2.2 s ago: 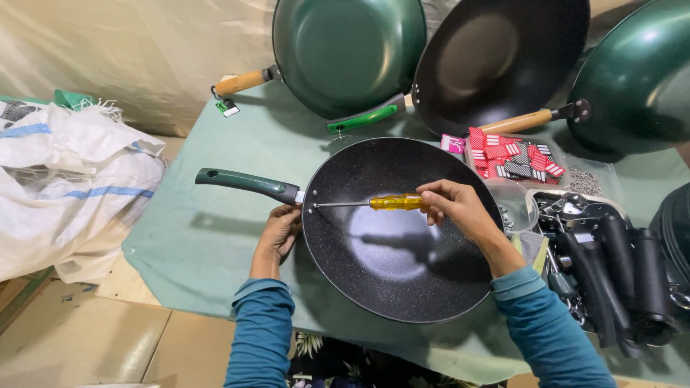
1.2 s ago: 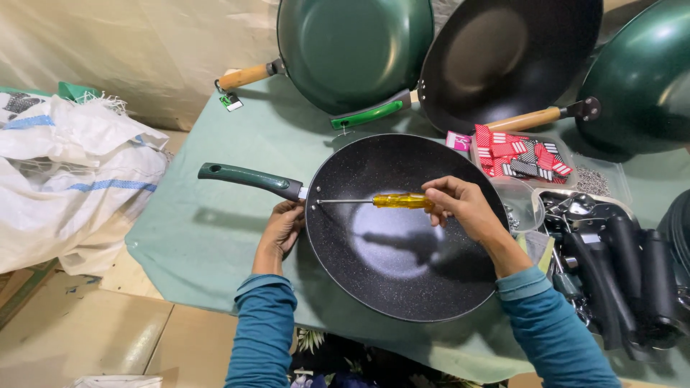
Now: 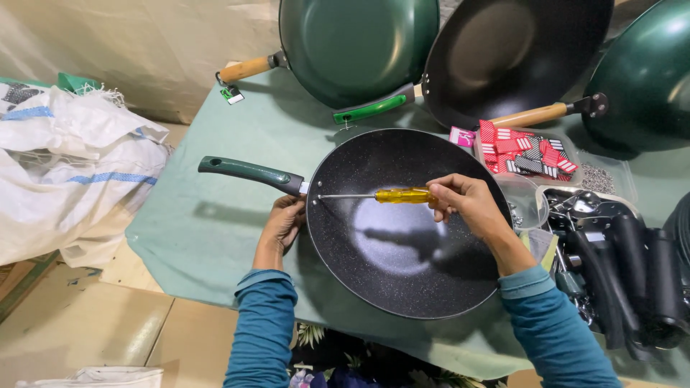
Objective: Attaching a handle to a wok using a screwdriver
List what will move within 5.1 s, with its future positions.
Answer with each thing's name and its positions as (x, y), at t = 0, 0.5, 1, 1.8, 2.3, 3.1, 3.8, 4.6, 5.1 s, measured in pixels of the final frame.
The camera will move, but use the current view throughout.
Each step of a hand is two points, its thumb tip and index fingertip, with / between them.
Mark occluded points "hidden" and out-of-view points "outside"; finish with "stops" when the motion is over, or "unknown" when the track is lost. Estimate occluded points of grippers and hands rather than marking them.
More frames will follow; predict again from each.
right hand: (432, 189)/(428, 183) (431, 199)/(429, 184) (429, 203)/(427, 185) (428, 197)/(424, 189) (432, 195)/(426, 183) (431, 202)/(430, 183) (430, 201)/(427, 186) (430, 199)/(426, 191) (432, 192)/(426, 194)

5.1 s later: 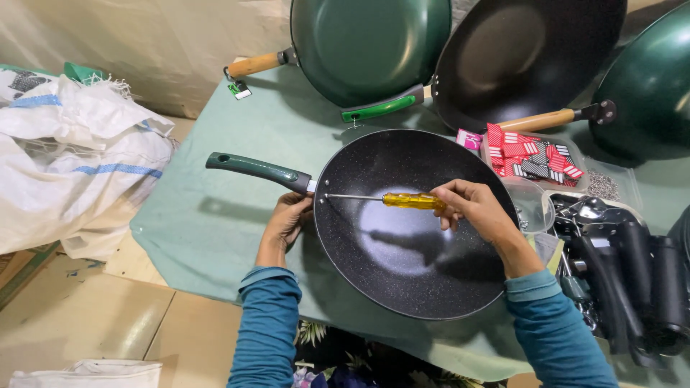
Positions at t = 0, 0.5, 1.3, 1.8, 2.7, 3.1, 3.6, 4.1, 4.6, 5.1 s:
right hand: (438, 192)/(431, 194) (438, 199)/(435, 188) (438, 193)/(431, 194) (434, 204)/(428, 188) (437, 204)/(431, 189) (437, 201)/(431, 187) (435, 206)/(429, 187) (435, 206)/(430, 179) (436, 204)/(432, 186) (435, 204)/(435, 185)

